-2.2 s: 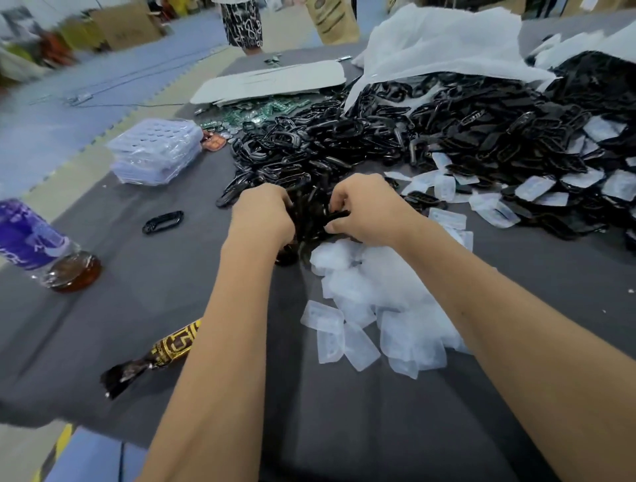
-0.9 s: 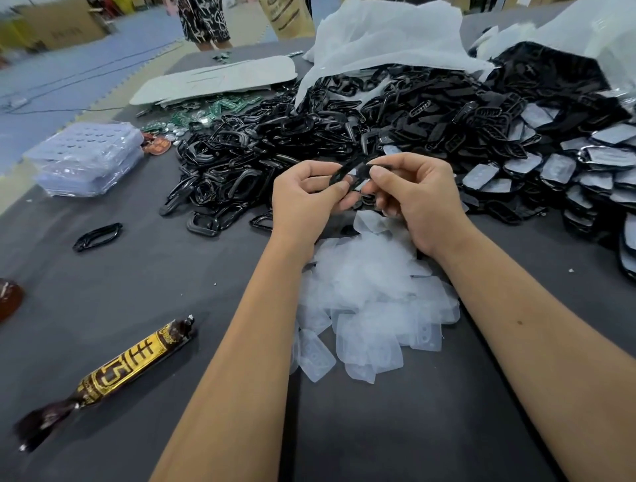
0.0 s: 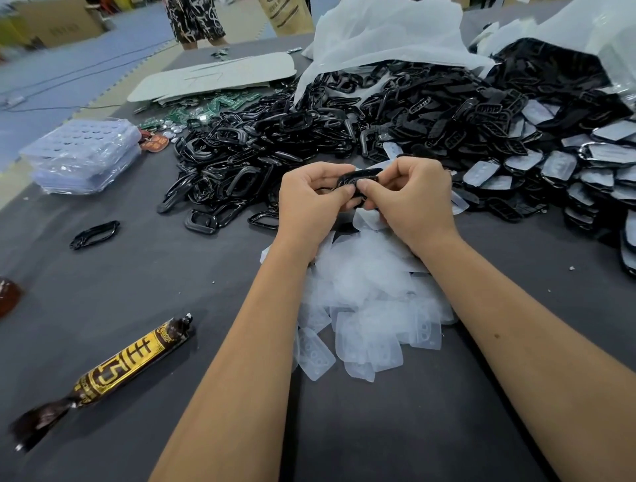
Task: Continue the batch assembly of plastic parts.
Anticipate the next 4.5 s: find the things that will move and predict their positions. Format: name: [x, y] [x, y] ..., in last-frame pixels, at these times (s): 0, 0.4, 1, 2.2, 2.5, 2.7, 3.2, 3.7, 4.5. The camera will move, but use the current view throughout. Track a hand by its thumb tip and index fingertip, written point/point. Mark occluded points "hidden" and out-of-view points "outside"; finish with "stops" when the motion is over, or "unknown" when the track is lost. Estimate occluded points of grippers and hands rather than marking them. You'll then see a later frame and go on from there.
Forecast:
black oval plastic frame: [356, 178] [360, 174] [356, 177] [327, 166] [322, 164] [314, 161] [316, 158] [323, 156] [334, 161]
black plastic button panel: [360, 180] [362, 179] [358, 179] [330, 167] [325, 165] [316, 162] [319, 158] [326, 156] [337, 161]
translucent silicone pad: hidden hidden hidden hidden [372, 188] [367, 183] [372, 175] [379, 172] [378, 179]
left hand: [348, 193]/[352, 174] [350, 190]/[353, 174] [350, 192]/[349, 180] [322, 176]/[318, 167] [318, 173]/[314, 165] [310, 169]/[306, 161] [312, 167]/[307, 157] [318, 164]/[315, 155] [327, 167]/[324, 159]
right hand: [360, 181]/[374, 191] [362, 182]/[381, 178] [368, 180]/[379, 181] [343, 211]/[349, 204] [368, 167]/[389, 184] [372, 178]/[377, 179] [373, 165]/[384, 188] [371, 187]/[367, 170] [378, 188]/[364, 174]

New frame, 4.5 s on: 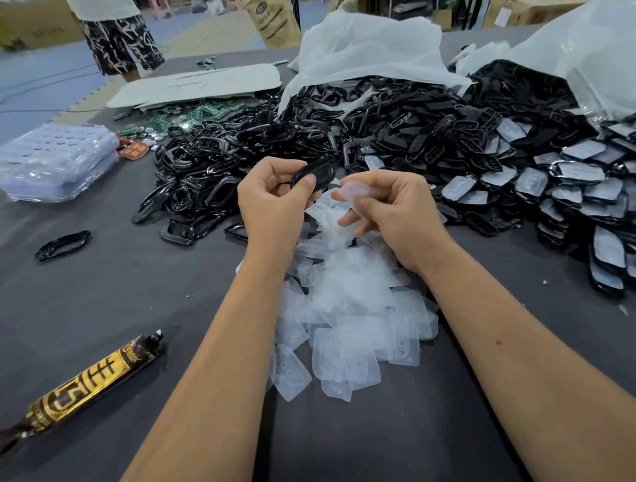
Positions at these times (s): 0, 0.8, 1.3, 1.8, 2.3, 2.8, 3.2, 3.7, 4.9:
black oval plastic frame: [314, 173] [315, 175] [306, 174] [322, 181] [330, 190] [337, 191] [343, 189] stops
black plastic button panel: [317, 174] [318, 176] [309, 175] [325, 182] [333, 192] hidden hidden hidden hidden
translucent silicone pad: [358, 192] [358, 185] [359, 184] [365, 179] [356, 179] [340, 191] [344, 192] stops
left hand: [307, 179]/[304, 171] [309, 181]/[305, 171] [300, 179]/[298, 170] [316, 188]/[314, 174] [330, 196]/[327, 183] [313, 169]/[337, 174] [331, 184]/[338, 179] [339, 190]/[337, 181] [336, 191]/[336, 184]
right hand: [358, 201]/[344, 187] [368, 166]/[356, 193] [365, 178]/[357, 192] [361, 185]/[375, 192] [359, 188]/[368, 177] [355, 189]/[360, 188] [357, 186]/[365, 192] [358, 185]/[365, 194] [353, 188]/[363, 185]

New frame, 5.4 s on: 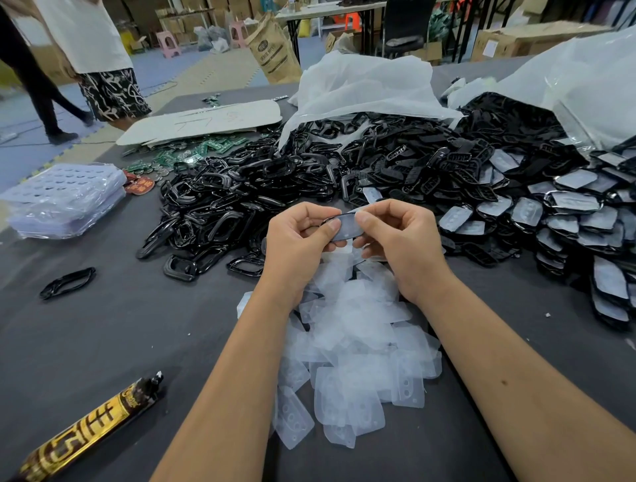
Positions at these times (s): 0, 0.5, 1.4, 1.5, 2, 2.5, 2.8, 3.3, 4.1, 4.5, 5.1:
black plastic button panel: hidden hidden hidden hidden hidden hidden hidden [343, 210] [339, 213] [343, 218] [347, 223]
translucent silicone pad: [346, 227] [345, 232] [343, 229] [344, 229] [347, 231] [341, 228] [332, 226] hidden hidden hidden hidden
left hand: [336, 224]/[338, 218] [336, 230]/[337, 219] [318, 207]/[339, 217] [323, 211]/[340, 218] [340, 235]/[339, 219] [332, 232]/[336, 219] [321, 229]/[326, 220] [332, 216]/[342, 213] [325, 210]/[335, 215] [328, 213]/[339, 215] [335, 218]/[346, 221]
right hand: [357, 219]/[358, 221] [363, 222]/[358, 226] [352, 224]/[352, 225] [353, 224]/[353, 225] [364, 225]/[348, 223] [356, 222]/[348, 213] [334, 236]/[333, 216] [357, 208]/[349, 221] [352, 222]/[357, 197] [356, 234]/[351, 202] [359, 230]/[353, 202]

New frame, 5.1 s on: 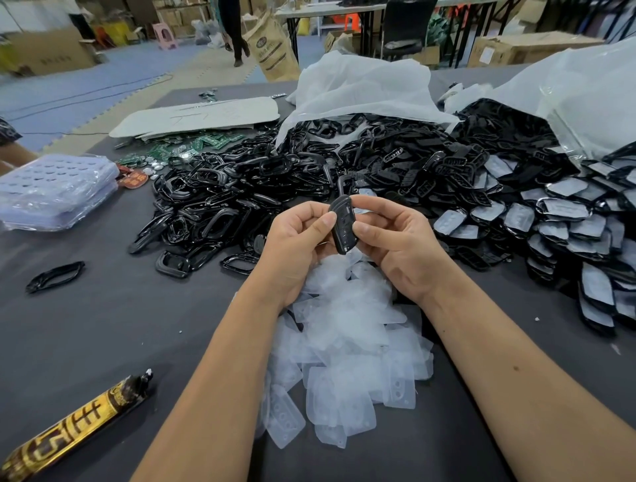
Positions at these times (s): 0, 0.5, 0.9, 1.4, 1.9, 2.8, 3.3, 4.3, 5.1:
black oval plastic frame: [343, 224] [341, 224] [341, 224] [465, 190] hidden hidden hidden hidden hidden
black plastic button panel: [344, 224] [343, 224] [341, 224] [465, 190] hidden hidden hidden hidden hidden
black oval plastic frame: hidden hidden hidden hidden hidden hidden hidden [328, 227] [332, 211]
black plastic button panel: hidden hidden hidden hidden hidden hidden [361, 199] [348, 205] [346, 205]
left hand: [332, 218]/[342, 222] [330, 217]/[341, 219] [327, 222]/[331, 206] [442, 209]/[460, 178] [467, 204]/[484, 195] [336, 204]/[336, 184] [310, 192]/[310, 174] [332, 228]/[341, 219] [314, 222]/[317, 203]
right hand: [355, 231]/[350, 203] [355, 231]/[349, 203] [349, 231]/[353, 210] [503, 197]/[480, 176] [554, 185]/[522, 174] [403, 172]/[404, 167] [367, 197]/[383, 201] [352, 219]/[353, 201] [356, 211]/[362, 202]

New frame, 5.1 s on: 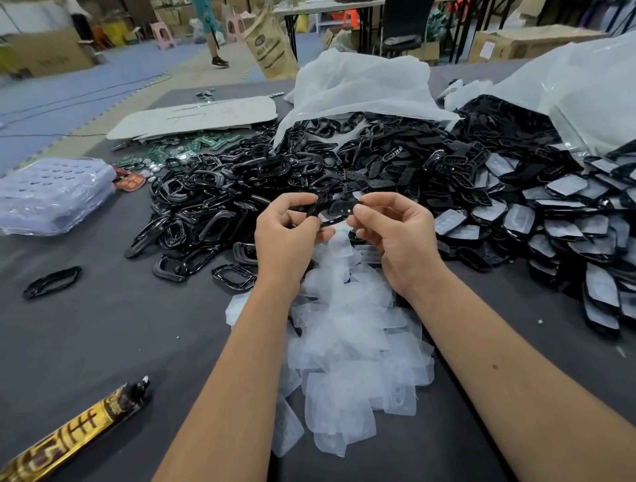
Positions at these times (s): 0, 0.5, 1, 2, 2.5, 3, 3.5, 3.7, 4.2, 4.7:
black oval plastic frame: [330, 213] [331, 217] [332, 216] [336, 217] [341, 213] [344, 213] [346, 216] [340, 213] [306, 200] [323, 210]
black plastic button panel: [344, 207] [372, 204] [338, 222] [338, 219] [343, 215] [345, 215] [347, 217] [342, 213] [309, 201] [325, 211]
translucent silicone pad: hidden hidden hidden hidden hidden hidden hidden hidden [341, 228] [350, 209]
left hand: [312, 224]/[315, 204] [310, 229]/[325, 207] [310, 230]/[329, 209] [335, 226]/[333, 213] [334, 225]/[331, 213] [335, 216]/[333, 211] [339, 223]/[335, 215] [334, 220]/[330, 211] [301, 206]/[295, 198] [315, 220]/[320, 203]
right hand: [354, 212]/[360, 203] [384, 202]/[385, 196] [347, 222]/[341, 212] [345, 216]/[358, 220] [346, 213]/[363, 222] [348, 218]/[363, 215] [351, 220]/[364, 214] [346, 216]/[363, 215] [340, 233]/[343, 222] [362, 203]/[355, 201]

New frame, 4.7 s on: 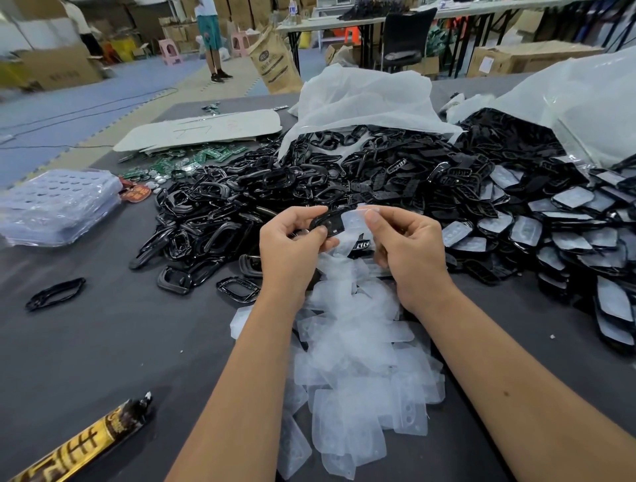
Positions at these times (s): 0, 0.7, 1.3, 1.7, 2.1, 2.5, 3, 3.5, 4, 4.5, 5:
black oval plastic frame: [329, 222] [343, 233] [346, 234] [346, 235] [352, 233] [352, 231] [355, 232] [355, 234] [351, 234] [344, 234] [345, 238]
translucent silicone pad: [356, 221] [343, 235] [347, 234] [347, 235] [351, 233] [351, 232] [355, 233] [355, 235] [352, 234] [346, 234] [346, 238]
left hand: [320, 232]/[325, 215] [321, 232]/[342, 221] [342, 234]/[344, 220] [340, 236]/[344, 222] [344, 237]/[347, 222] [347, 238]/[347, 223] [348, 238]/[349, 225] [348, 238]/[350, 226] [343, 231]/[344, 222] [340, 237]/[339, 225] [341, 243]/[342, 227]
right hand: [367, 215]/[360, 213] [354, 227]/[359, 232] [361, 223]/[367, 233] [356, 226]/[371, 230] [352, 229]/[366, 233] [355, 228]/[365, 234] [364, 224]/[365, 229] [364, 226]/[365, 230] [363, 219]/[361, 227] [371, 219]/[358, 231] [361, 227]/[359, 237]

